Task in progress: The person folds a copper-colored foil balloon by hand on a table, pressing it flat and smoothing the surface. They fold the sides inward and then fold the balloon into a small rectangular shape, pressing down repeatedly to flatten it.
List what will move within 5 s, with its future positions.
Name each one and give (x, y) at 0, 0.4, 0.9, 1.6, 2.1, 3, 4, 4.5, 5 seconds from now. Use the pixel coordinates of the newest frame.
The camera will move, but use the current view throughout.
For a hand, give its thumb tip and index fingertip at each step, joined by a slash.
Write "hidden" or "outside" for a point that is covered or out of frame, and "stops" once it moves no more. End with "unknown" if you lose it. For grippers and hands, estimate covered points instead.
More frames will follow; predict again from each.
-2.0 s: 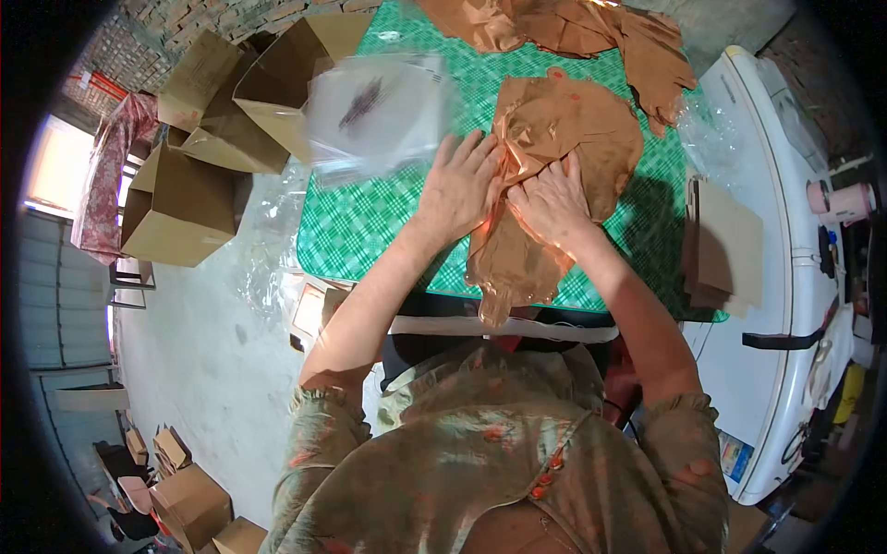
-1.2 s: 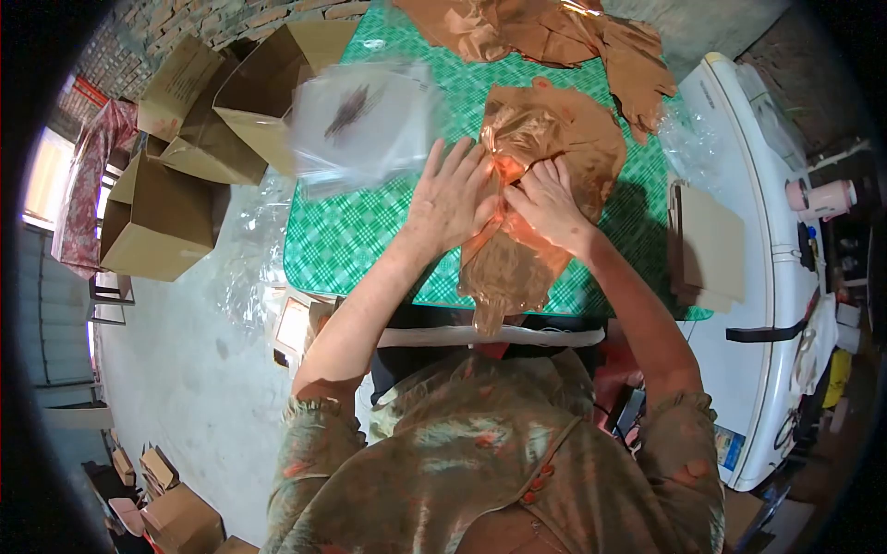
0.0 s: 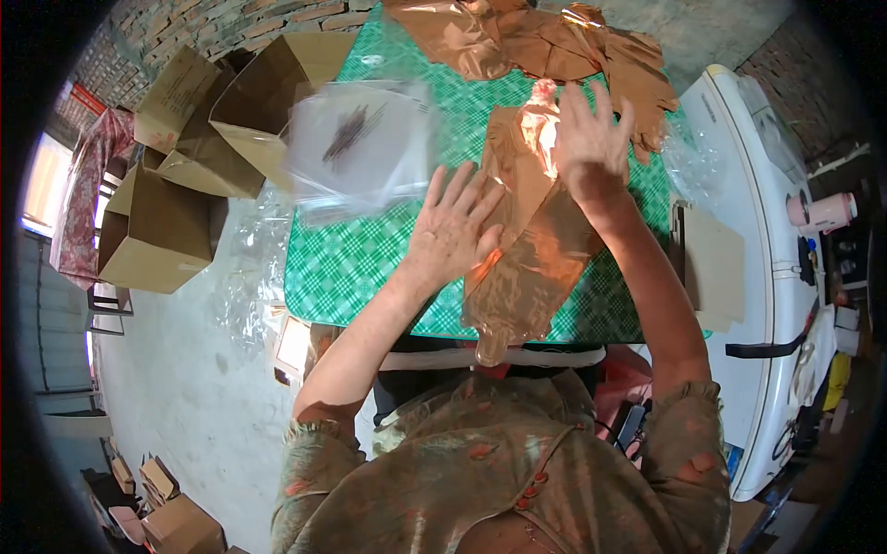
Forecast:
left hand: (497, 228)/(500, 185) (498, 228)/(497, 189) (494, 228)/(500, 185) (501, 285)/(515, 235) (540, 218)/(538, 162) (543, 225)/(538, 175) (542, 222)/(534, 174) (544, 226)/(539, 173) (521, 202)/(525, 174)
right hand: (550, 134)/(556, 95) (476, 201)/(465, 157) (499, 155)/(490, 119) (500, 154)/(491, 120) (501, 159)/(490, 119) (576, 122)/(577, 94) (498, 141)/(496, 139) (484, 143)/(493, 137) (482, 148)/(489, 138)

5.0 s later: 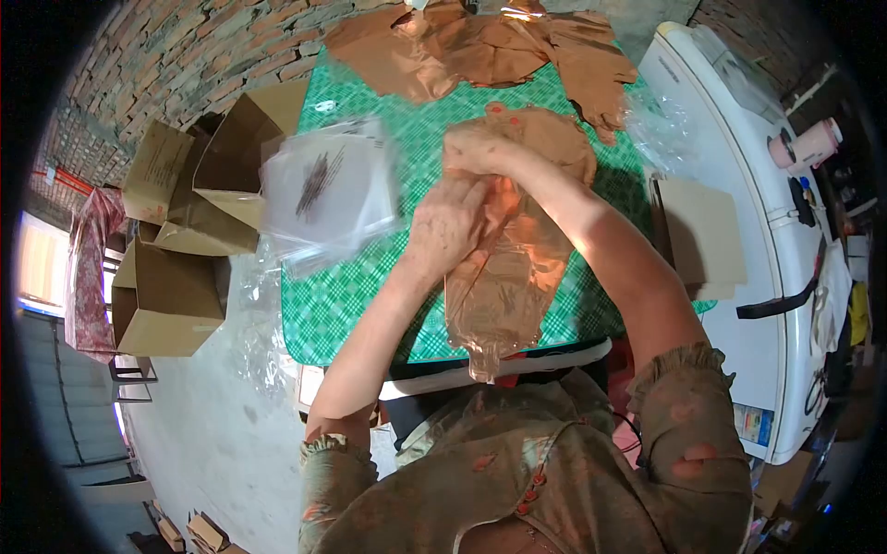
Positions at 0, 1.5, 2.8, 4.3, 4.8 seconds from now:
copper foil balloon: (510, 231) (513, 230) (495, 236) stops
right hand: (443, 169)/(450, 157) (565, 128)/(572, 131) (535, 202)/(531, 169) (527, 214)/(535, 168) (528, 241)/(528, 196)

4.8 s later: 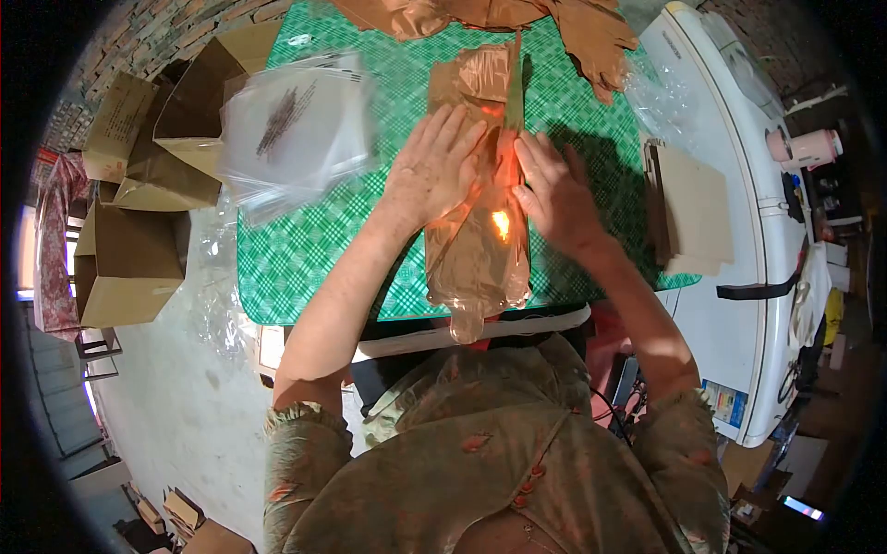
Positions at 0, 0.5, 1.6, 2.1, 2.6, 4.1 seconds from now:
left hand: (466, 161)/(479, 120) (464, 159)/(459, 132) (462, 162)/(460, 134) (462, 162)/(463, 123) (465, 158)/(470, 106) (489, 164)/(493, 114)
right hand: (516, 192)/(521, 143) (507, 204)/(505, 156) (504, 191)/(495, 145) (490, 177)/(488, 130) (489, 178)/(481, 140) (500, 165)/(497, 125)

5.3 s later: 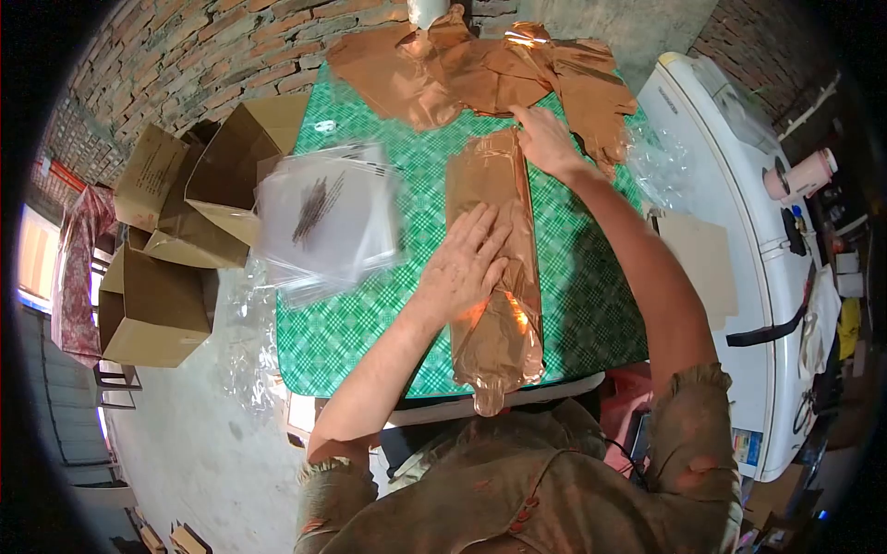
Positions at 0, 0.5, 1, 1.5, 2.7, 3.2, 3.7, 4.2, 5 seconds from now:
left hand: (503, 261)/(507, 223) (504, 264)/(507, 219) (508, 268)/(511, 224) (508, 267)/(512, 225) (507, 259)/(509, 219) (524, 237)/(520, 183) (522, 243)/(508, 193) (522, 242)/(509, 191) (521, 236)/(506, 184)
right hand: (521, 131)/(514, 110) (496, 141)/(501, 138) (495, 142)/(494, 137) (508, 178)/(502, 153) (517, 222)/(517, 181) (518, 221)/(518, 187) (517, 203)/(521, 168) (510, 168)/(510, 144) (527, 227)/(528, 193)

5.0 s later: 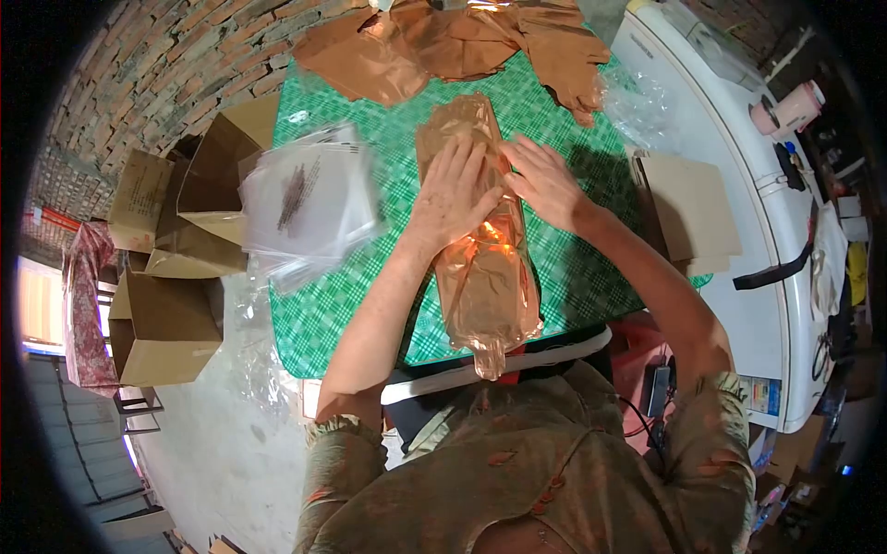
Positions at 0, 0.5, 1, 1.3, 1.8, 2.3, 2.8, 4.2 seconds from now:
left hand: (499, 191)/(478, 142) (493, 186)/(479, 142) (487, 181)/(478, 143) (484, 165)/(486, 128) (495, 170)/(500, 143) stops
right hand: (505, 182)/(502, 148) (508, 206)/(503, 168) (496, 219)/(498, 179) (494, 221)/(497, 175) (495, 220)/(496, 178) (509, 299)/(512, 234) (543, 309)/(536, 285) (488, 104)/(489, 103)

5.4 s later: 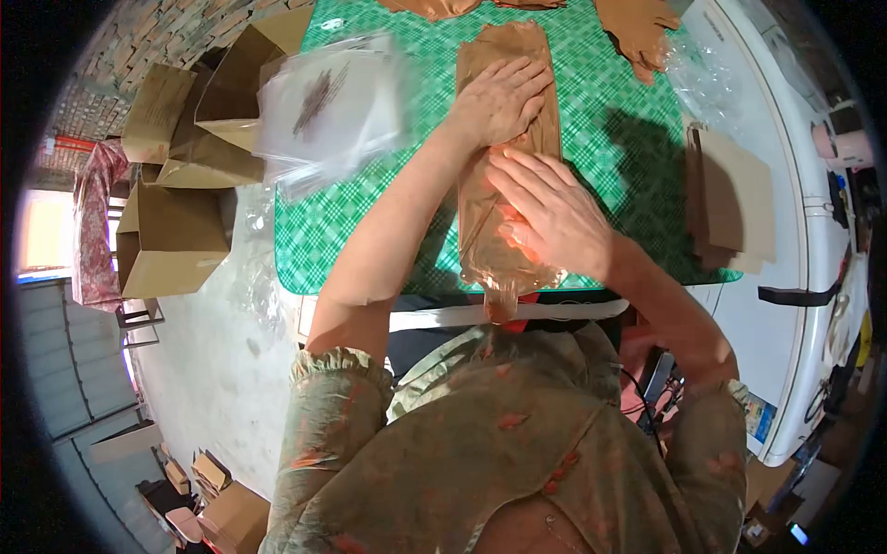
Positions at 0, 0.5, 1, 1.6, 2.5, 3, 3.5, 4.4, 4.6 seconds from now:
copper foil balloon: (509, 158) (510, 157) (510, 157) (509, 156) (511, 153) (512, 222) (512, 228) (513, 232) (514, 235)
left hand: (541, 100)/(550, 69) (541, 101)/(548, 70) (541, 102)/(550, 70) (540, 102)/(550, 71) (538, 103)/(550, 72) (540, 170)/(553, 131) (543, 169)/(554, 130) (476, 232)/(506, 202) (471, 269)/(507, 226)
right hand: (509, 223)/(496, 173) (516, 334)/(477, 307) (543, 303)/(547, 233) (571, 211)/(581, 171) (554, 187)/(536, 160) (548, 272)/(531, 243) (543, 279)/(515, 246) stops

